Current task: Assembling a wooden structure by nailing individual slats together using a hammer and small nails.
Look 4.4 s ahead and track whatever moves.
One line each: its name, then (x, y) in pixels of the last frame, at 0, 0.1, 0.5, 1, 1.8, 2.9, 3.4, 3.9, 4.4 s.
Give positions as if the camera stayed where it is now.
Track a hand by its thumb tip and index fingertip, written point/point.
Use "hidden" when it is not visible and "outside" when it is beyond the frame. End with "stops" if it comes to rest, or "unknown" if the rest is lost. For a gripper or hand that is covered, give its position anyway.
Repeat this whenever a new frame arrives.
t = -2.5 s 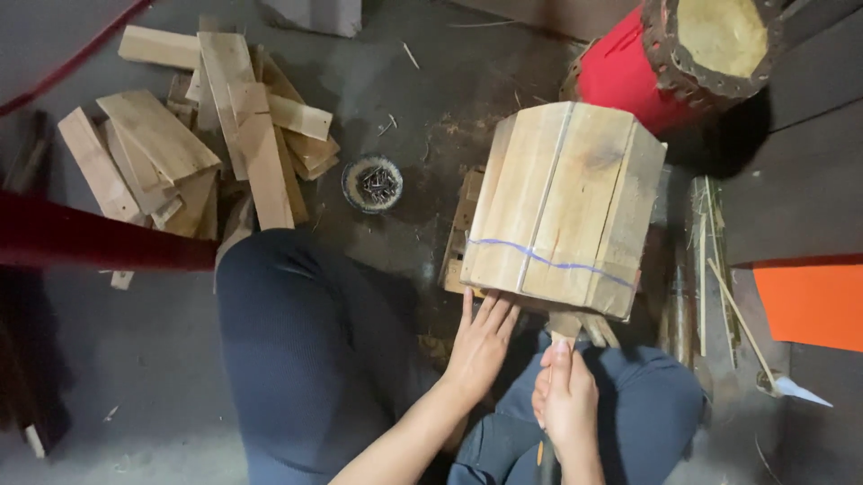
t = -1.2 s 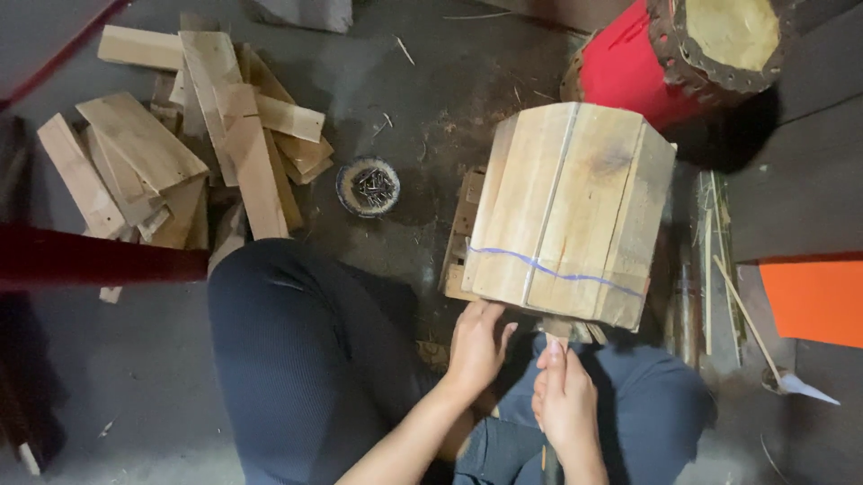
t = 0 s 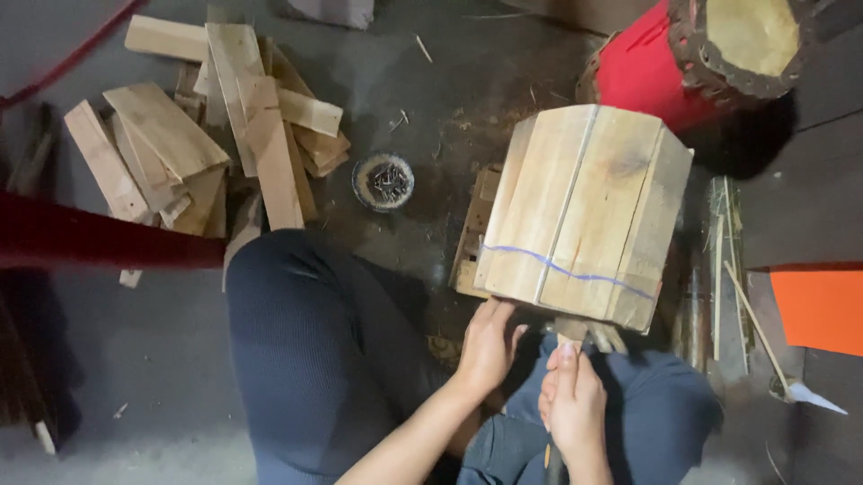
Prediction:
claw hammer with black grip: (564, 391) (563, 389) (570, 396) (573, 391) (563, 385) (569, 387) (563, 384) (568, 409) (564, 405)
left hand: (518, 326)/(520, 306) (520, 322)/(522, 304) (497, 306)/(471, 297) (520, 315)/(510, 312) (522, 301)/(504, 320) (528, 304)/(511, 311) (525, 303)/(506, 316) (510, 320)/(506, 312) (512, 313)/(502, 316)
right hand: (570, 347)/(550, 374) (569, 351)/(549, 376) (578, 359)/(559, 383) (581, 350)/(560, 374) (568, 342)/(548, 368) (574, 348)/(555, 373) (567, 342)/(550, 372) (570, 378)/(552, 405) (548, 382)/(551, 411)

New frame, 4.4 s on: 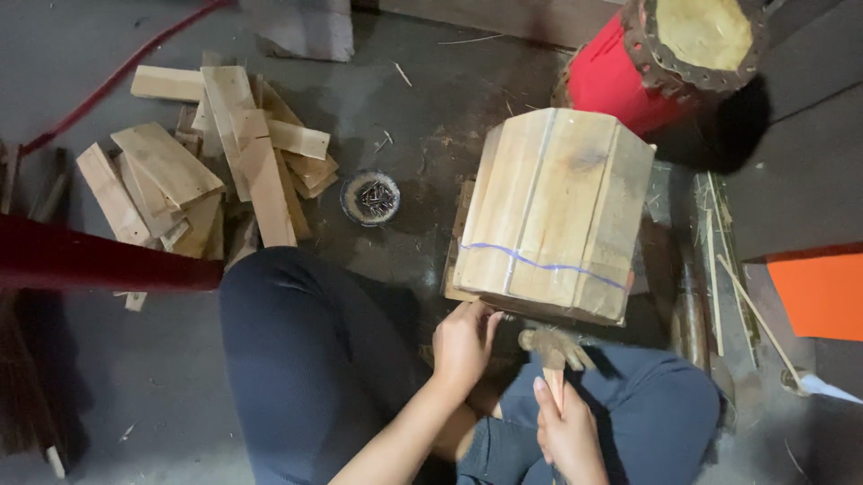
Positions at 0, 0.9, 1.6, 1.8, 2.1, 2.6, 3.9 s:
claw hammer with black grip: (556, 404) (566, 396) (548, 380) (558, 381) stops
left hand: (498, 315)/(488, 318) (527, 352)/(516, 307) (517, 346)/(516, 306) stops
right hand: (538, 382)/(543, 411) (555, 373)/(545, 395) (533, 342)/(529, 355) (543, 341)/(541, 369) (541, 340)/(539, 365) (544, 343)/(542, 369) (541, 347)/(547, 355)

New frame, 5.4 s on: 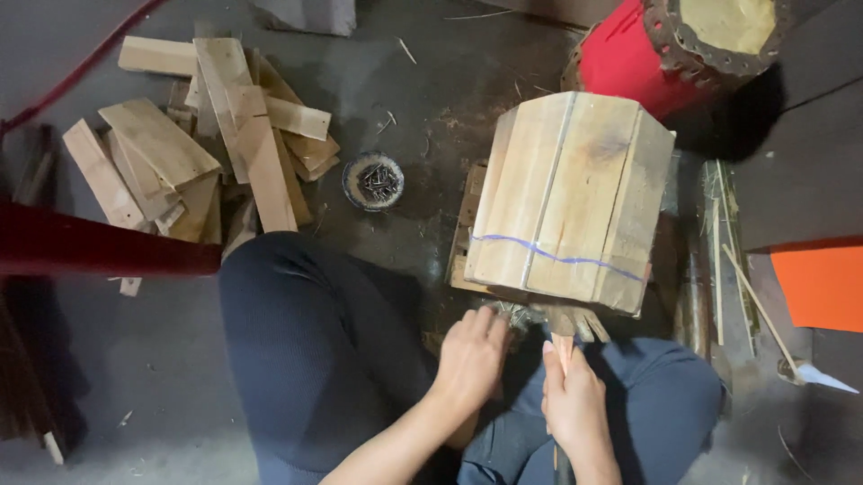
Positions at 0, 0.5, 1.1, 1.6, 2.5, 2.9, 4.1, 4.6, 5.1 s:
left hand: (505, 331)/(504, 316) (541, 343)/(518, 316) (526, 334)/(514, 319) (529, 336)/(517, 312) (529, 340)/(515, 323) (530, 342)/(514, 318) (507, 340)/(524, 303) (498, 338)/(523, 297) (500, 337)/(524, 300)
right hand: (549, 348)/(548, 376) (551, 338)/(547, 367) (545, 338)/(543, 341) (545, 334)/(541, 361) (546, 336)/(549, 345) (548, 333)/(544, 362) (551, 333)/(550, 363) (553, 334)/(554, 360) (546, 333)/(550, 328)

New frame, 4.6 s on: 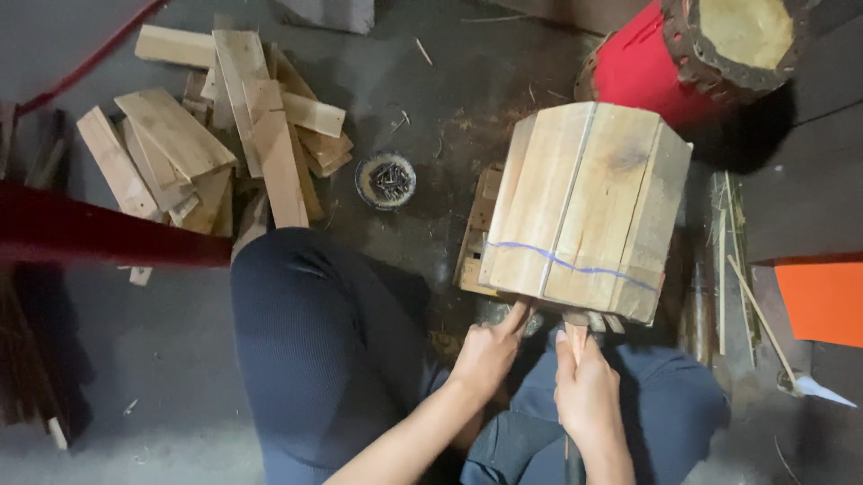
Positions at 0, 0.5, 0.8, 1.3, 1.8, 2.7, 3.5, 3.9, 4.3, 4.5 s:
claw hammer with black grip: (576, 376) (566, 376) (566, 375) (576, 379) (569, 377) (582, 396) (740, 466) (759, 420) (725, 382) (718, 377)
left hand: (505, 340)/(532, 300) (507, 339)/(532, 303) (507, 341)/(531, 303) (506, 338)/(532, 300) (505, 341)/(531, 306) (505, 340)/(532, 304) (495, 311)/(460, 269) (511, 286)/(483, 248) (499, 283)/(491, 249) (497, 285)/(490, 249)
right hand: (561, 339)/(562, 364) (555, 337)/(558, 332) (553, 335)/(556, 339) (563, 342)/(561, 369) (556, 341)/(553, 370) (569, 360)/(567, 394) (729, 431)/(715, 460) (758, 385)/(758, 408) (716, 354)/(725, 371) (706, 354)/(716, 371)

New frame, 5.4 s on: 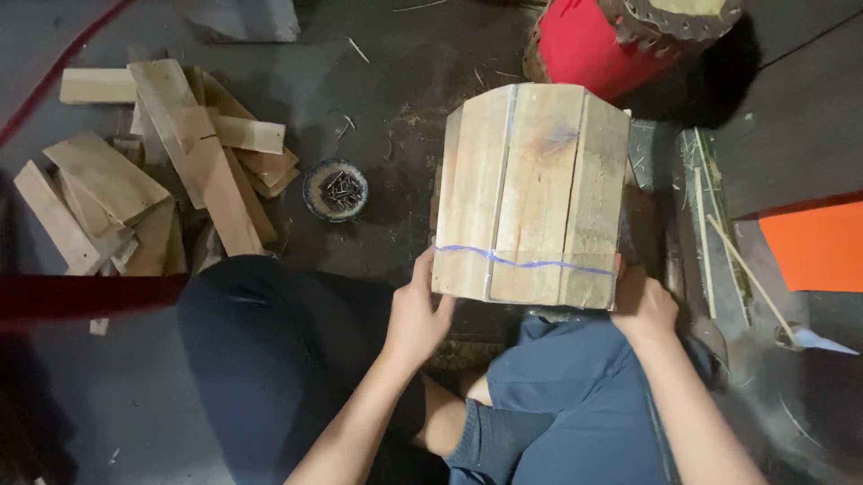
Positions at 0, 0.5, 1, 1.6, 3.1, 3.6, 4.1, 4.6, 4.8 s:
wooden slat barrel with blue line: (531, 197) (530, 193) (528, 182) (533, 142) (563, 190) (550, 188) (553, 190) (556, 192) (559, 194)
claw hammer with black grip: (647, 366) (595, 365) (598, 368) stops
left hand: (451, 288)/(436, 250) (450, 293)/(433, 252) (452, 281)/(441, 245) (457, 215)/(450, 227) (478, 259)/(488, 211) (436, 305)/(423, 277) (457, 286)/(445, 273) (463, 273)/(445, 275) (441, 286)/(404, 290)
right hand: (611, 269)/(623, 284) (586, 300)/(600, 290) (596, 293)/(597, 295) (625, 212)/(634, 198) (529, 318)/(527, 308) (587, 334)/(583, 322) (538, 372)/(539, 334) (505, 378)/(506, 344) (481, 394)/(478, 359)

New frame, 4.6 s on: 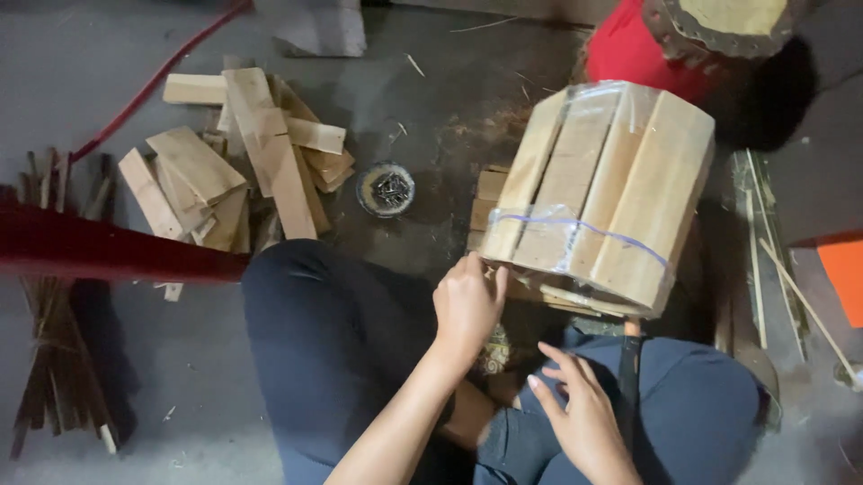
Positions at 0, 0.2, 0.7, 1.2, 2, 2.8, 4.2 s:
small blue-rimmed bowl of nails: (386, 190) (386, 190) (386, 190) (389, 182) (522, 348) stops
left hand: (501, 269)/(483, 271) (479, 281)/(444, 282) (365, 204)/(356, 189) (363, 190)/(361, 162) (507, 355)/(499, 355) (519, 352)/(504, 340) (525, 345)/(525, 347)
right hand: (536, 378)/(539, 346) (511, 391)/(510, 358) (477, 412)/(482, 373) (451, 430)/(472, 376) (556, 364)/(546, 347) (548, 363)/(526, 357) (552, 359)/(531, 354)

